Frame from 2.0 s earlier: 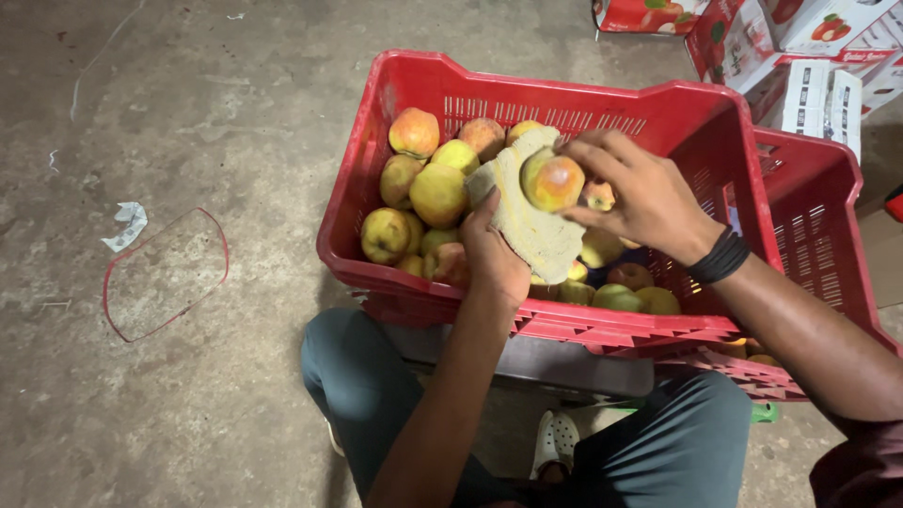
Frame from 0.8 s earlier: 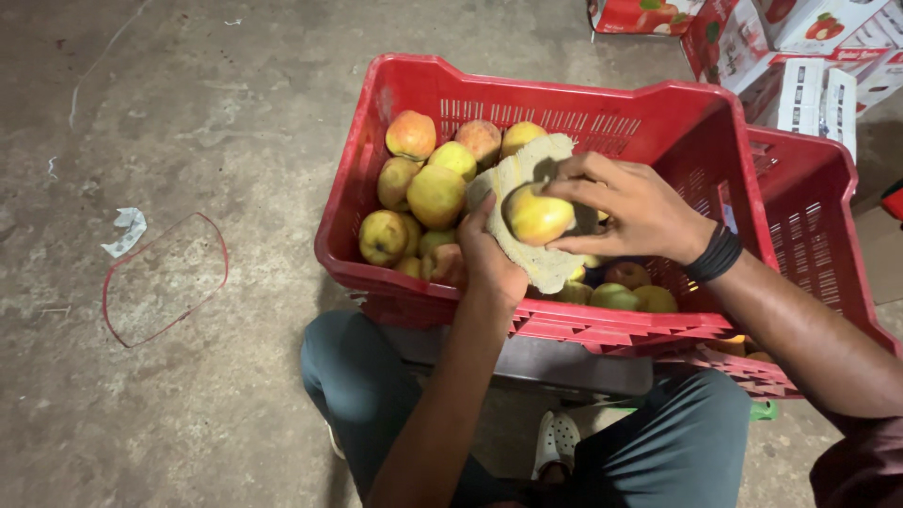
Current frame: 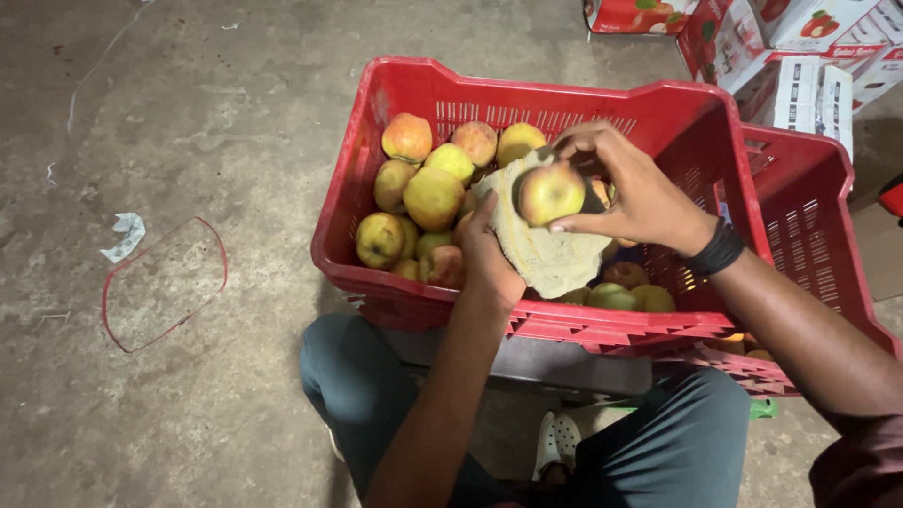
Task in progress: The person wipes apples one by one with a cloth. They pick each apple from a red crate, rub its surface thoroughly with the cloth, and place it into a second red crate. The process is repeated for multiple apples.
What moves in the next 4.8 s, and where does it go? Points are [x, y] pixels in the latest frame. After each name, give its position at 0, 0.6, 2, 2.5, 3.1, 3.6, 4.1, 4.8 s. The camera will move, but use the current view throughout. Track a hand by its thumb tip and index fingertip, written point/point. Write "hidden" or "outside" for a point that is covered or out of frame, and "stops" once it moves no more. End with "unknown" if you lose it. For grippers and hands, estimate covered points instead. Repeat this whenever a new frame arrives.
pale yellow cloth: [542, 229] [527, 212] [517, 211] [517, 213] [519, 207] [527, 212] [534, 219] [538, 228]
red-blushed yellow apple: [550, 195] [547, 224] [538, 201] [538, 219] [543, 221] [538, 216] [546, 173] [537, 199]
left hand: [491, 195]/[518, 179] [486, 198]/[508, 180] [478, 193]/[505, 173] [470, 195]/[502, 175] [472, 193]/[504, 173] [474, 194]/[505, 174] [475, 192]/[505, 169] [482, 189]/[514, 171]
right hand: [557, 231]/[562, 156] [568, 250]/[546, 190] [544, 239]/[538, 171] [544, 253]/[519, 185] [558, 255]/[530, 185] [558, 251]/[538, 166] [548, 209]/[555, 140] [560, 234]/[552, 169]

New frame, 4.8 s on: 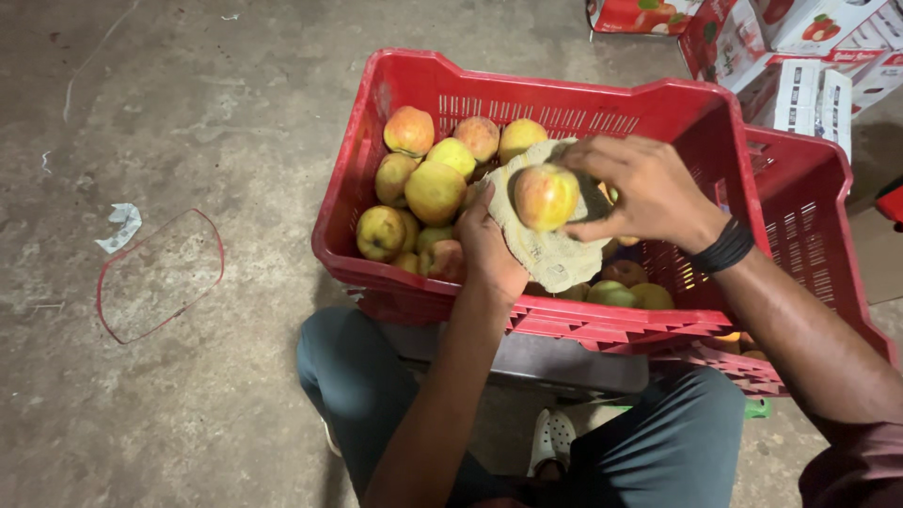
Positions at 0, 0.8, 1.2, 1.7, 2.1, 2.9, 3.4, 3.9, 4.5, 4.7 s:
pale yellow cloth: [543, 226] [540, 218] [540, 220] [546, 228] [540, 211] [546, 214] [554, 222] [551, 218] [543, 206] [529, 193]
red-blushed yellow apple: [545, 196] [539, 220] [543, 219] [556, 202] [559, 244] [624, 160] [896, 194] hidden hidden hidden
left hand: [487, 185]/[520, 167] [488, 187]/[512, 171] [483, 185]/[520, 168] [487, 186]/[521, 169] [489, 189]/[516, 175] [485, 187]/[514, 170] [497, 193]/[522, 177] [494, 191]/[506, 176] [473, 189]/[501, 168] [456, 190]/[486, 165]
right hand: [567, 232]/[560, 165] [567, 246]/[538, 188] [563, 241]/[535, 180] [573, 235]/[553, 172] [583, 282]/[526, 213] [607, 196]/[621, 118] [838, 205]/[901, 186] [747, 311]/[769, 308] [653, 219]/[644, 177] [590, 274]/[572, 228]

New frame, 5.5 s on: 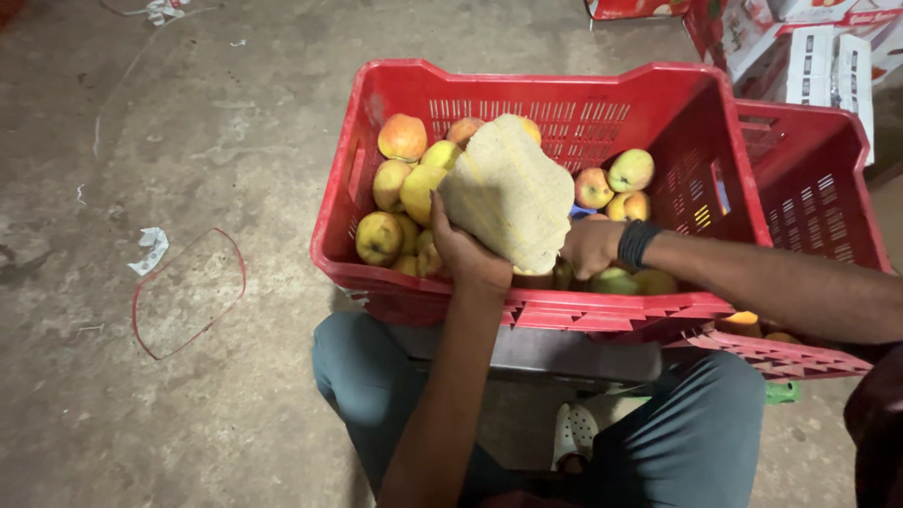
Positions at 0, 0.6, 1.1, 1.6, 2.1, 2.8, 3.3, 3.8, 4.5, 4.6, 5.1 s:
pale yellow cloth: [508, 193] [504, 199] [511, 203] [517, 200] [518, 221] [510, 222] [514, 213] [505, 201] [510, 184] stops
yellow-green apple with blush: hidden [562, 122] [512, 191] [514, 230] [495, 196] [511, 193] [521, 192] [514, 228] [511, 214] [510, 205] [513, 213]
left hand: [431, 196]/[460, 169] [435, 195]/[466, 170] [450, 193]/[480, 169] [458, 191]/[489, 172] [456, 197]/[486, 170] [451, 190]/[485, 164] [451, 195]/[483, 173] [454, 193]/[487, 170] [439, 191]/[477, 167] stops
right hand: [582, 273]/[565, 258] [580, 125]/[570, 104] [521, 206]/[521, 159] [516, 229]/[506, 205] [516, 224]/[497, 163] [515, 221]/[489, 165] [537, 150]/[533, 145] [535, 254]/[495, 209] [521, 215]/[502, 189] [533, 196]/[506, 169] [526, 220]/[505, 191]

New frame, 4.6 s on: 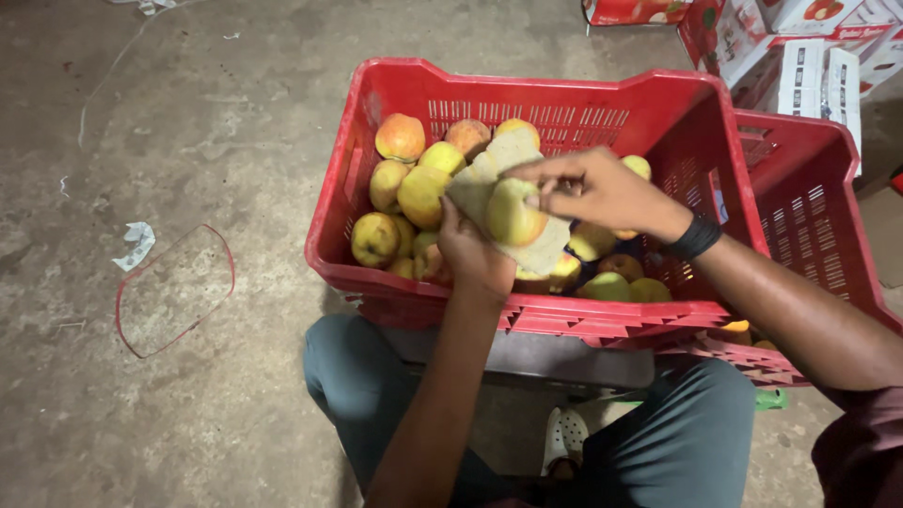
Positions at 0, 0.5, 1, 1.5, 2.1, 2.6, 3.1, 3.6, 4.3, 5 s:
pale yellow cloth: [508, 195] [514, 196] [523, 224] [519, 227] [517, 226] [520, 209] [519, 228] [517, 223] [515, 218] [518, 209]
yellow-green apple with blush: [516, 212] [520, 220] [526, 203] [519, 194] [514, 195] [529, 229] [518, 194] [514, 193] [517, 181] [508, 213]
right hand: [540, 203]/[513, 175] [533, 228]/[512, 198] [532, 236]/[508, 177] [531, 233]/[508, 161] [528, 207]/[509, 151] [534, 213]/[519, 205] [532, 226]/[520, 165] [538, 202]/[517, 150] [540, 179]/[527, 145] [532, 186]/[546, 201]

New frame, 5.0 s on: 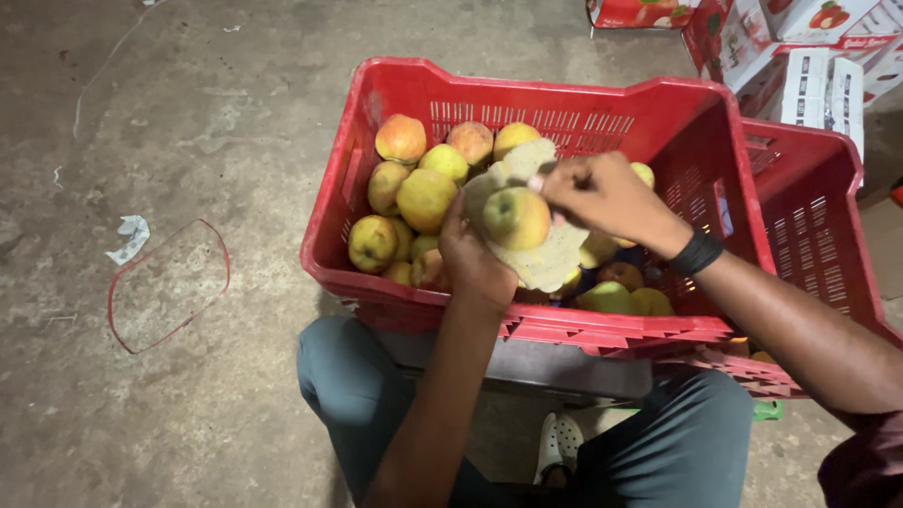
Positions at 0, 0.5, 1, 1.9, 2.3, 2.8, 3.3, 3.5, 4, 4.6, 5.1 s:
pale yellow cloth: [528, 216] [523, 230] [515, 223] [526, 231] [531, 218] [529, 235] stops
yellow-green apple with blush: [516, 219] [531, 213] [535, 192] [517, 193] [522, 225] [528, 205] [537, 199] [532, 203] [535, 215] [549, 181] [542, 194]
left hand: [456, 195]/[487, 177] [442, 194]/[486, 174] [444, 195]/[484, 172] [449, 195]/[488, 175] [452, 193]/[492, 174] [453, 196]/[491, 177] [456, 198]/[489, 178] [457, 201]/[495, 179] [458, 198]/[491, 177] [465, 196]/[498, 177] [481, 198]/[505, 180]
right hand: [543, 193]/[555, 208] [536, 231]/[520, 182] [539, 238]/[520, 171] [535, 223]/[510, 172] [539, 203]/[548, 205] [552, 221]/[536, 173] [560, 230]/[535, 173] [549, 229]/[529, 183] [550, 205]/[528, 178] [555, 211]/[552, 149] [545, 229]/[538, 166]

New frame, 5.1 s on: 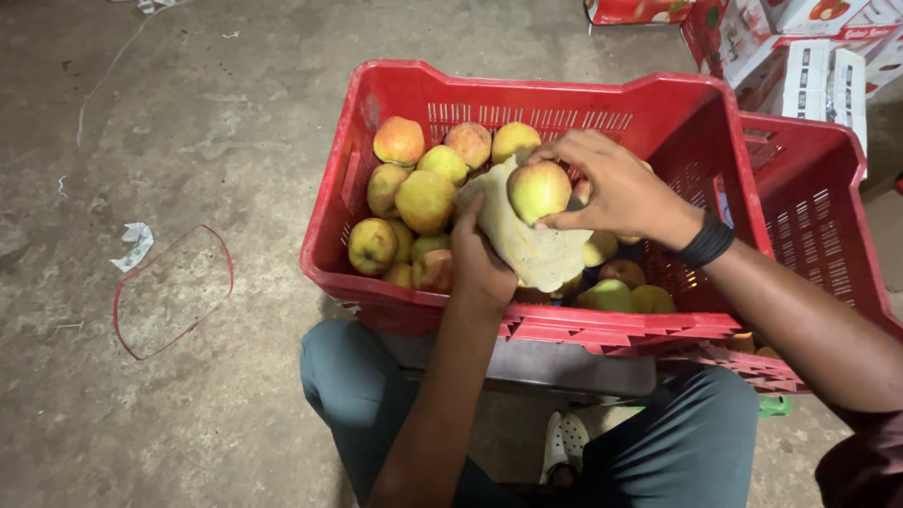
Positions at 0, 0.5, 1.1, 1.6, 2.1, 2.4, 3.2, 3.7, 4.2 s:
pale yellow cloth: [528, 227] [521, 221] [520, 216] [516, 207] [521, 213] [517, 216] [521, 211] [524, 206] [496, 180]
yellow-green apple with blush: [539, 192] [558, 195] [554, 183] [567, 171] [538, 184] [534, 208] [525, 224] [756, 89] hidden
left hand: [479, 197]/[503, 178] [483, 198]/[499, 183] [477, 197]/[489, 177] [474, 198]/[487, 179] [471, 195]/[492, 176] [473, 202]/[488, 179] [474, 201]/[495, 182] [477, 195]/[491, 176] [467, 192]/[480, 173]
right hand: [542, 226]/[534, 163] [560, 215]/[543, 174] [564, 197]/[549, 147] [574, 190]/[559, 142] [554, 216]/[541, 153] [559, 232]/[534, 172] [543, 254]/[520, 196] [753, 115]/[812, 71] [755, 285]/[769, 277]

